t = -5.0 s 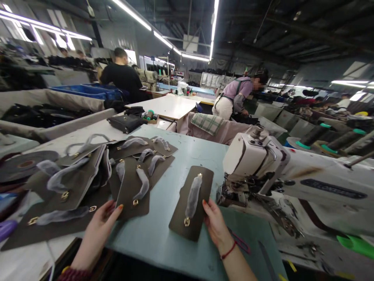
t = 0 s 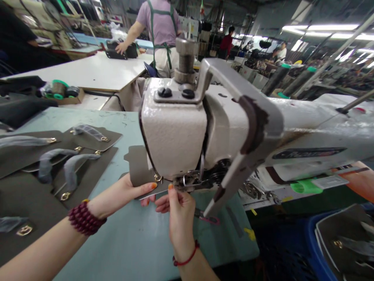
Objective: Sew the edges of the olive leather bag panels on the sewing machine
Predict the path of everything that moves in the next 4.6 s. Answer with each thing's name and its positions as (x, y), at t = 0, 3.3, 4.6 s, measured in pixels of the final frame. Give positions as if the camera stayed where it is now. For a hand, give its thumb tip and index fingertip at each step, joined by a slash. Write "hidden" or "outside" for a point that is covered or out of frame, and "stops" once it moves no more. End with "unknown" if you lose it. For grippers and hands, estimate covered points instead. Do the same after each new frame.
olive leather panel with wrapped handle: (153, 170) (151, 203) (130, 205)
pink thread snips: (207, 218) (209, 206) (214, 203)
left hand: (154, 187)/(151, 194) (152, 234)/(150, 213) (166, 200)/(168, 183)
right hand: (172, 187)/(158, 202) (199, 205)/(192, 201) (181, 198)/(175, 211)

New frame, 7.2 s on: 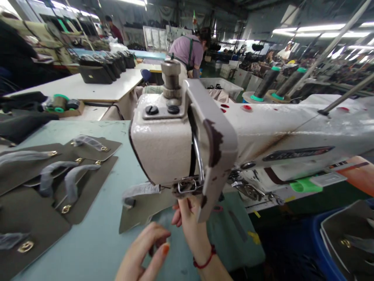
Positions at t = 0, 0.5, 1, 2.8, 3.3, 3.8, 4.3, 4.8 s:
olive leather panel with wrapped handle: (149, 205) (138, 201) (138, 207) (140, 209) (139, 211) (150, 247) (173, 246) (172, 255)
left hand: (165, 234)/(170, 224) (170, 204)/(162, 222) (173, 198)/(176, 211) unknown
right hand: (181, 191)/(175, 216) (180, 193)/(177, 213) (179, 198)/(176, 214) (169, 195)/(160, 193) (165, 193)/(156, 205) (173, 198)/(179, 215) (181, 214)/(196, 227) (184, 240)/(187, 263)

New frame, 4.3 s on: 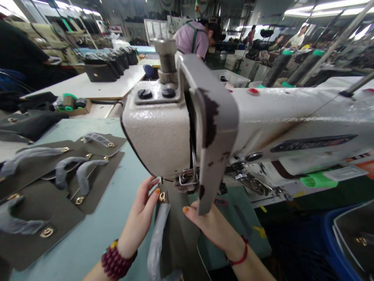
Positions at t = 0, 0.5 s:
olive leather panel with wrapped handle: (178, 238) (177, 246)
left hand: (161, 194)/(160, 180) (174, 220)/(174, 203)
right hand: (185, 208)/(201, 220) (189, 232)/(192, 254)

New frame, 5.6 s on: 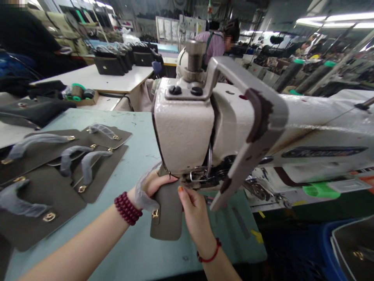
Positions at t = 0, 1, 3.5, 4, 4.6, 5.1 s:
olive leather panel with wrapped handle: (167, 201) (173, 204) (174, 191) (180, 190) (168, 188) (169, 190)
left hand: (176, 177)/(181, 175) (179, 180)/(183, 186) unknown
right hand: (181, 188)/(180, 205) (182, 190)/(180, 207) (195, 187)/(191, 198) (188, 193)/(182, 202) (186, 204)/(180, 221) (183, 209)/(183, 224)

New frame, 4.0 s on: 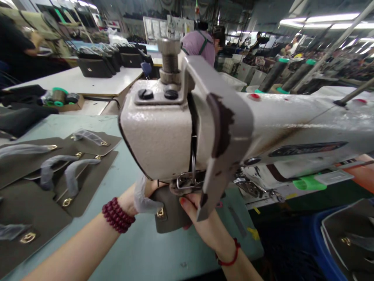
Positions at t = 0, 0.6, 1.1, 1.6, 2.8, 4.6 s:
olive leather panel with wrapped handle: (172, 195) (160, 195) (161, 196) (161, 194) (156, 185) (139, 185)
right hand: (181, 198)/(176, 207) (180, 209)/(174, 228) (176, 216)/(177, 231) (178, 211)/(177, 227) (178, 203)/(174, 215) (170, 191)/(165, 207)

